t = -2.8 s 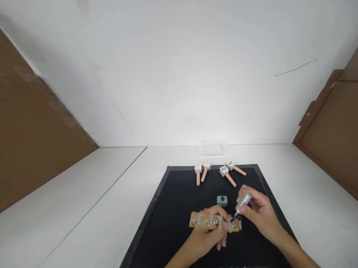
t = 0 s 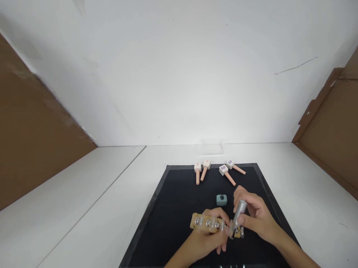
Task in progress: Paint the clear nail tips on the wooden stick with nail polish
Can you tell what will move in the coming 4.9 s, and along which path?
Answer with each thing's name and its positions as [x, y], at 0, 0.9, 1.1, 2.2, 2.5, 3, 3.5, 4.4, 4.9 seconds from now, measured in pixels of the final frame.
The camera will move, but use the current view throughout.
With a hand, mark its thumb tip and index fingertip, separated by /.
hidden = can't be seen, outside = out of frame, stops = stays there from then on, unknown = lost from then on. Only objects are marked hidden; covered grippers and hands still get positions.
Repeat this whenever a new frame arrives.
wooden stick with clear nail tips: [216, 226] [217, 226] [216, 226] [201, 207] [202, 210] [209, 216] [210, 221] [204, 213] [204, 212]
silver nail polish brush cap: [239, 214] [239, 212] [240, 204] [235, 189] [237, 188] [231, 192] [228, 194] [241, 190] [237, 203]
left hand: [235, 228]/[226, 230] [235, 228]/[227, 230] [234, 230]/[226, 231] [219, 206]/[214, 204] [224, 209]/[217, 207] [235, 228]/[225, 220] [236, 236]/[229, 230] [229, 221]/[221, 217] [228, 218]/[220, 214]
right hand: [239, 218]/[238, 217] [236, 216]/[238, 218] [235, 206]/[239, 212] [234, 189]/[230, 186] [233, 188]/[231, 187] [227, 193]/[224, 193] [225, 195]/[220, 193] [242, 189]/[233, 190] [237, 203]/[230, 207]

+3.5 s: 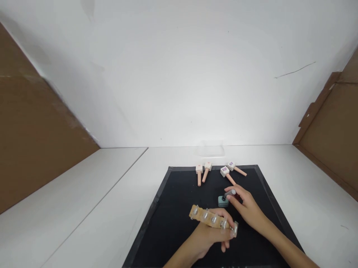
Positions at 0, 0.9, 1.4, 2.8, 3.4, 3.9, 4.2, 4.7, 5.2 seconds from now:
wooden stick with clear nail tips: [213, 220] [208, 212] [207, 211] [209, 214] [209, 214] [210, 213] [209, 212] [209, 213] [209, 216]
silver nail polish brush cap: [230, 194] [243, 190] [239, 202] [243, 207] [245, 205] [243, 209] [244, 209] [245, 206] [246, 202]
left hand: [239, 234]/[231, 229] [232, 220]/[224, 216] [231, 217]/[223, 214] [231, 224]/[225, 220] [230, 224]/[224, 219] [229, 225]/[224, 220] [229, 225]/[223, 220] [228, 226]/[223, 221] [228, 229]/[224, 224]
right hand: [227, 195]/[223, 193] [244, 189]/[236, 190] [240, 202]/[233, 206] [246, 208]/[236, 213] [248, 207]/[238, 213] [247, 210]/[237, 217] [247, 211]/[236, 217] [247, 208]/[237, 213] [247, 203]/[237, 208]

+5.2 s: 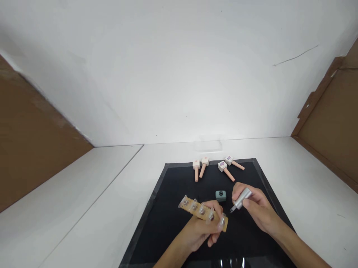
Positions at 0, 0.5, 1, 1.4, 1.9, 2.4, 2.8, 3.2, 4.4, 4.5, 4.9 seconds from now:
wooden stick with clear nail tips: [203, 214] [205, 215] [207, 216] [207, 216] [208, 218] stops
silver nail polish brush cap: [242, 199] [239, 198] [238, 201] [237, 205] [237, 203] [238, 203] [234, 209] [234, 208] [238, 203] stops
left hand: [223, 228]/[219, 221] [228, 230]/[222, 222] [230, 231]/[225, 224] [230, 231]/[226, 225] [233, 232]/[227, 227] [234, 233]/[228, 228] [234, 233]/[228, 225] [234, 235]/[228, 228] [234, 237]/[228, 230] stops
right hand: [243, 200]/[233, 205] [238, 196]/[232, 202] [237, 203]/[232, 208] [236, 208]/[231, 214] [234, 207]/[232, 212] [234, 206]/[233, 213] [231, 217]/[231, 220] [232, 213]/[232, 218] [235, 205]/[234, 211] stops

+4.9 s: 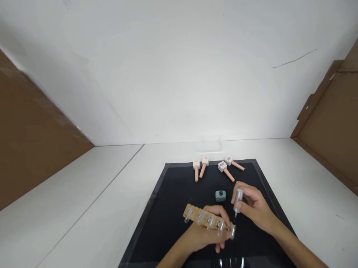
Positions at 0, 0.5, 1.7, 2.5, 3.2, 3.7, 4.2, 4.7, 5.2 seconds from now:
wooden stick with clear nail tips: [209, 220] [209, 220] [209, 220] [210, 219] [209, 220] [205, 212] [203, 205] [204, 204] [209, 204]
silver nail polish brush cap: [238, 201] [240, 199] [241, 199] [242, 202] [242, 198] [240, 184] [237, 182] [234, 185] [238, 182]
left hand: [234, 237]/[227, 229] [234, 236]/[227, 229] [235, 237]/[227, 230] [236, 236]/[228, 229] [235, 235]/[228, 228] [228, 222]/[223, 212] [224, 210]/[220, 196] [223, 215]/[220, 195] [216, 206]/[207, 203]
right hand: [236, 202]/[234, 210] [238, 200]/[235, 208] [240, 200]/[237, 208] [241, 201]/[238, 210] [240, 195]/[238, 204] [241, 184]/[232, 182] [229, 190]/[230, 178] [225, 204]/[227, 183] [230, 204]/[232, 179]

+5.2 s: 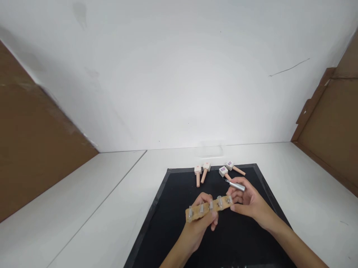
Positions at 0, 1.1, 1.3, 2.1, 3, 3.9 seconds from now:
wooden stick with clear nail tips: [210, 208] [222, 222] stops
silver nail polish brush cap: [237, 186] [242, 207] [240, 211] [239, 210] [243, 200] [241, 212]
left hand: [217, 210]/[208, 207] [230, 224]/[223, 223] [230, 224]/[223, 223] [232, 226]/[224, 224] stops
right hand: [229, 208]/[231, 184] [245, 208]/[234, 211] [242, 212]/[232, 217] [239, 211]/[231, 214] [246, 198]/[237, 204] [237, 215]/[237, 220]

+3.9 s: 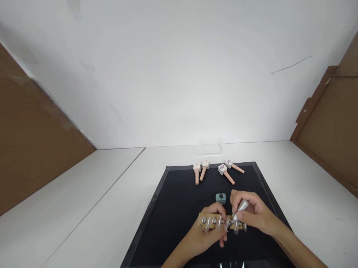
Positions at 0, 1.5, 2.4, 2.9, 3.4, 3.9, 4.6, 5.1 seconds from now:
wooden stick with clear nail tips: [222, 222] [222, 223] [222, 222] [221, 223] [222, 223] [222, 223] [219, 218] [210, 207]
silver nail polish brush cap: [240, 211] [240, 205] [239, 209] [242, 206] [240, 207] [242, 212] [243, 188] [233, 190]
left hand: [230, 226]/[223, 224] [232, 227]/[222, 226] [232, 227]/[223, 225] [231, 227]/[222, 225] [231, 226]/[223, 225] [231, 226]/[223, 224] [226, 219]/[219, 218] [218, 206]/[212, 204]
right hand: [236, 214]/[236, 218] [235, 206]/[236, 210] [233, 209]/[235, 214] [238, 206]/[238, 210] [236, 207]/[236, 212] [238, 216]/[238, 220] [238, 182]/[239, 189] [229, 187]/[227, 187]

